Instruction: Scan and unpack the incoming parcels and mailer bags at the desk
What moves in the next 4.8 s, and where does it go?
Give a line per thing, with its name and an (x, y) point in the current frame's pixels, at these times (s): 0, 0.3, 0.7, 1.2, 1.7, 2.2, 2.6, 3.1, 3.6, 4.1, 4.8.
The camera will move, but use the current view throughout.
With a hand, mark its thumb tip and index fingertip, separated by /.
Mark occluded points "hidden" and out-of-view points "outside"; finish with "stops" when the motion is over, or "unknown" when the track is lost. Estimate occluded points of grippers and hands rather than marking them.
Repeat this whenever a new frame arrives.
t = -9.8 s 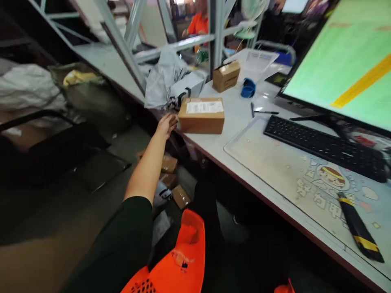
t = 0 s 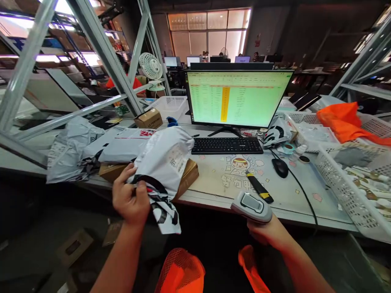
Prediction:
white printed mailer bag: (162, 167) (169, 171) (221, 190) (179, 198) (187, 192) (206, 181) (205, 187) (203, 189) (205, 189) (205, 189) (208, 210)
grey barcode scanner: hidden hidden (303, 195) (310, 190) (313, 194) stops
black and yellow utility knife: (260, 187) (260, 187) (260, 187) (260, 187) (260, 187) (260, 190) (262, 185) (232, 205) (253, 175) (275, 183) (275, 183)
left hand: (142, 183)/(137, 198) (148, 185)/(143, 199) (198, 174)/(199, 176) (168, 180)/(162, 189) (177, 187)/(175, 182) (192, 199)/(190, 205) (209, 211)/(212, 197) (211, 203)/(213, 205) (210, 210)/(213, 214) (221, 194)/(217, 200) (201, 175)/(199, 180)

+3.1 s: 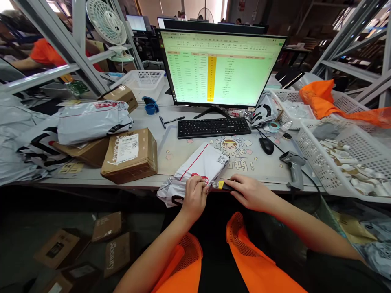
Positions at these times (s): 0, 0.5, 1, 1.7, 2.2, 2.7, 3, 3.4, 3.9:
white printed mailer bag: (195, 173) (197, 172) (197, 173) (202, 193) (208, 187) (205, 223) (202, 193) (203, 194) (207, 191)
black and yellow utility knife: (226, 185) (244, 154) (264, 160) stops
white product box: hidden hidden hidden (217, 171) (221, 185) (213, 195) (214, 166) (221, 172) (220, 173)
left hand: (204, 185)/(207, 187) (204, 192)/(207, 195) (213, 175)/(210, 181) (192, 158)/(190, 164) (214, 205)/(205, 205) (187, 209)/(177, 215) (196, 172)/(187, 179) (210, 173)/(206, 180) (213, 178)/(205, 190)
right hand: (232, 191)/(223, 182) (245, 157)/(242, 150) (236, 168)/(233, 163) (230, 191)/(231, 195) (213, 208)/(223, 208) (239, 220)/(253, 228) (230, 183)/(240, 191) (216, 195)/(221, 194) (222, 200)/(226, 199)

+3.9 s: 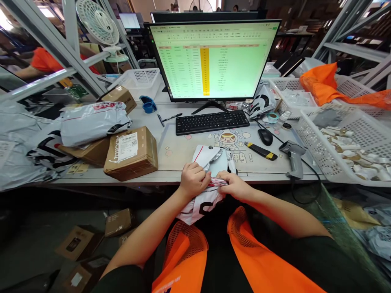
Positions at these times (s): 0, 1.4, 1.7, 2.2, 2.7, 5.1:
white printed mailer bag: (205, 183) (204, 169) (203, 166) (204, 164) (199, 178) hidden
white product box: (217, 165) (216, 175) (214, 177) (214, 171) (210, 176) (222, 149)
left hand: (210, 171)/(203, 182) (215, 189)/(210, 196) (215, 197)/(214, 186) (217, 190)/(213, 170) (201, 187)/(187, 162) (200, 162)/(197, 157)
right hand: (219, 191)/(223, 190) (221, 195)/(223, 196) (219, 195)/(219, 192) (220, 191)/(218, 193) (215, 188)/(212, 173) unknown

